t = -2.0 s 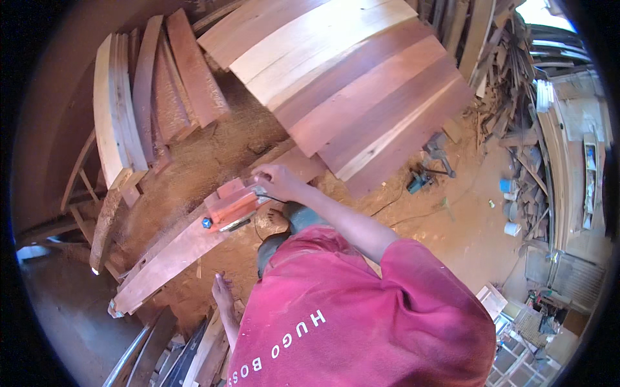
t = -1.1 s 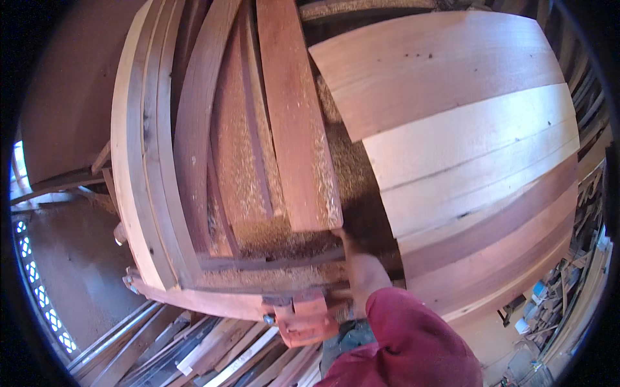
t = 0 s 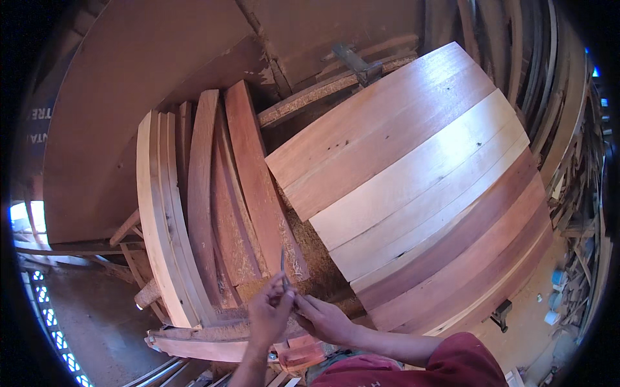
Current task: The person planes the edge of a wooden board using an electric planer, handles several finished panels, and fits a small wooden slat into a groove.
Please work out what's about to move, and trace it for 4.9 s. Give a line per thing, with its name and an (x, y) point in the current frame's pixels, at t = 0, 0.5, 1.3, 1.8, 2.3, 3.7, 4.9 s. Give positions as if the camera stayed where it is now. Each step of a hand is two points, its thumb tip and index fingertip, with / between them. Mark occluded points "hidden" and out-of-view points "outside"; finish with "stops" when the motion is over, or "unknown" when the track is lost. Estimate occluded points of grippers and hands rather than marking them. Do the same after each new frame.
thin metal rod: (284, 269) (310, 64) (337, 67) (346, 63) (344, 62) hidden hidden
left hand: (289, 293)/(282, 275) (292, 79)/(296, 69) (321, 76)/(322, 68) (327, 75)/(331, 68) (341, 68)/(343, 60) (378, 72)/(369, 70) (329, 348)/(328, 337)
right hand: (298, 316)/(294, 298) (396, 87)/(399, 78) (380, 69)/(386, 62) (379, 70)/(385, 64) (382, 70)/(383, 56) (390, 75)/(386, 56) (454, 283)/(459, 273)

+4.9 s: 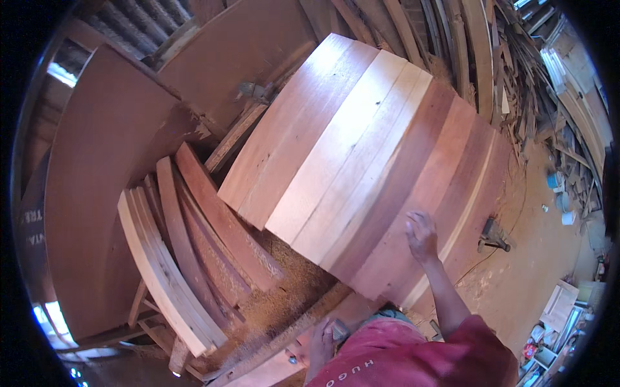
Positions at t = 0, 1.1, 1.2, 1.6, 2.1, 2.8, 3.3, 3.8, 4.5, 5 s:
striped wooden plank panel: (373, 179) (373, 179) (378, 169) (371, 168) (372, 169) (369, 169) (371, 172) (362, 178) (372, 189) (386, 196)
left hand: (327, 330)/(325, 322) (398, 314)/(395, 308) (397, 300)/(395, 298) (387, 303)/(386, 300) (392, 308)/(392, 305) (386, 303)/(385, 300) (354, 302)/(352, 302) (230, 212)/(229, 218) (208, 200)/(212, 214) (212, 191)/(212, 205)
right hand: (407, 225)/(407, 214) (503, 229)/(500, 220) (502, 209)/(500, 201) (471, 198)/(469, 196) (476, 203)/(476, 199) (472, 201)/(471, 196) (486, 188)/(489, 183) (386, 53)/(385, 52) (333, 36)/(344, 42) (341, 29)/(348, 32)

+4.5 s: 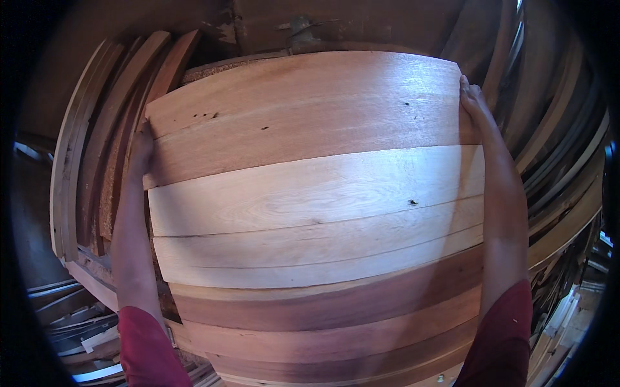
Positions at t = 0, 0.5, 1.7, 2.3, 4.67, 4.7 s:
striped wooden plank panel: (325, 247) (327, 262) (319, 250) stops
left hand: (144, 118)/(146, 131) (153, 112)/(152, 123) (145, 128)/(148, 132) (142, 147)/(141, 146) (144, 132)/(146, 139) (143, 131)/(146, 139)
right hand: (462, 74)/(463, 93) (477, 78)/(478, 90) (461, 72)/(460, 88) (480, 103)/(485, 114) (468, 73)/(470, 89) (467, 73)/(468, 88)

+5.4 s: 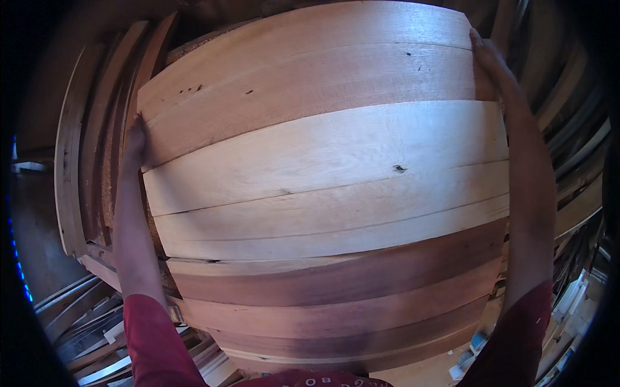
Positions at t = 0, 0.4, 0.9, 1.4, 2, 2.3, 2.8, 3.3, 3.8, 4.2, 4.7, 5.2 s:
striped wooden plank panel: (327, 218) (332, 216) (334, 211) (325, 218) (315, 215) (316, 220) (317, 215) (323, 214) (330, 219) stops
left hand: (137, 113)/(145, 122) (135, 152)/(138, 152) (149, 201)/(157, 200) (146, 202)/(156, 200) (145, 171)/(151, 174) (150, 146)/(159, 154) (140, 115)/(154, 121) (143, 114)/(157, 122) (138, 146)/(135, 144) (292, 376)/(293, 360) outside outside
right hand: (470, 27)/(476, 41) (511, 74)/(506, 72) (504, 127)/(493, 136) (498, 132)/(498, 139) (502, 126)/(498, 127) (488, 84)/(486, 86) (483, 67)/(490, 71) (482, 67)/(491, 67) (513, 204)/(522, 189) (457, 369)/(455, 366) (315, 379)/(313, 378) (271, 367)/(273, 364)

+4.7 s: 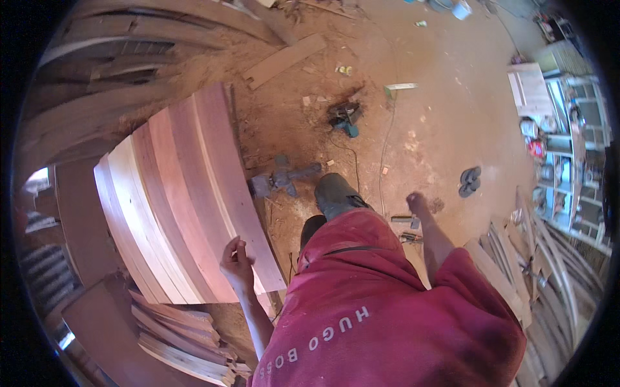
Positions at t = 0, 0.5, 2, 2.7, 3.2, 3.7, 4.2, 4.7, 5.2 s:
left hand: (243, 242)/(242, 239) (333, 201)/(329, 197) (348, 41)/(340, 47) (381, 5)/(384, 11) outside/(373, 3) outside/(378, 2) outside outside/(384, 2) (387, 6)/(383, 11)
right hand: (406, 197)/(408, 199) (394, 246)/(395, 242) (452, 44)/(451, 45) outside outside outside outside outside (329, 8)/(327, 8)

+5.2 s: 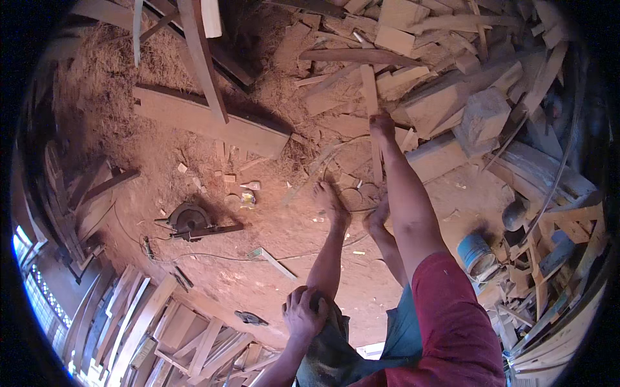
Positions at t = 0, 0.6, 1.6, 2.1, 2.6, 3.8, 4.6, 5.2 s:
thin flat wooden slat: (373, 121) (347, 190) outside outside outside (131, 335) (51, 299) hidden
short broken slat piece: hidden hidden hidden hidden hidden (174, 344) (78, 291) (58, 243)
left hand: (325, 301)/(314, 290) (301, 319)/(286, 311) outside outside outside/(230, 384) (174, 348)/(177, 345) (73, 285)/(71, 281) (60, 249)/(61, 248)
right hand: (370, 115)/(373, 110) (372, 154)/(363, 144) outside outside (214, 379)/(212, 370) (130, 320)/(131, 315) (50, 290)/(52, 286) unknown

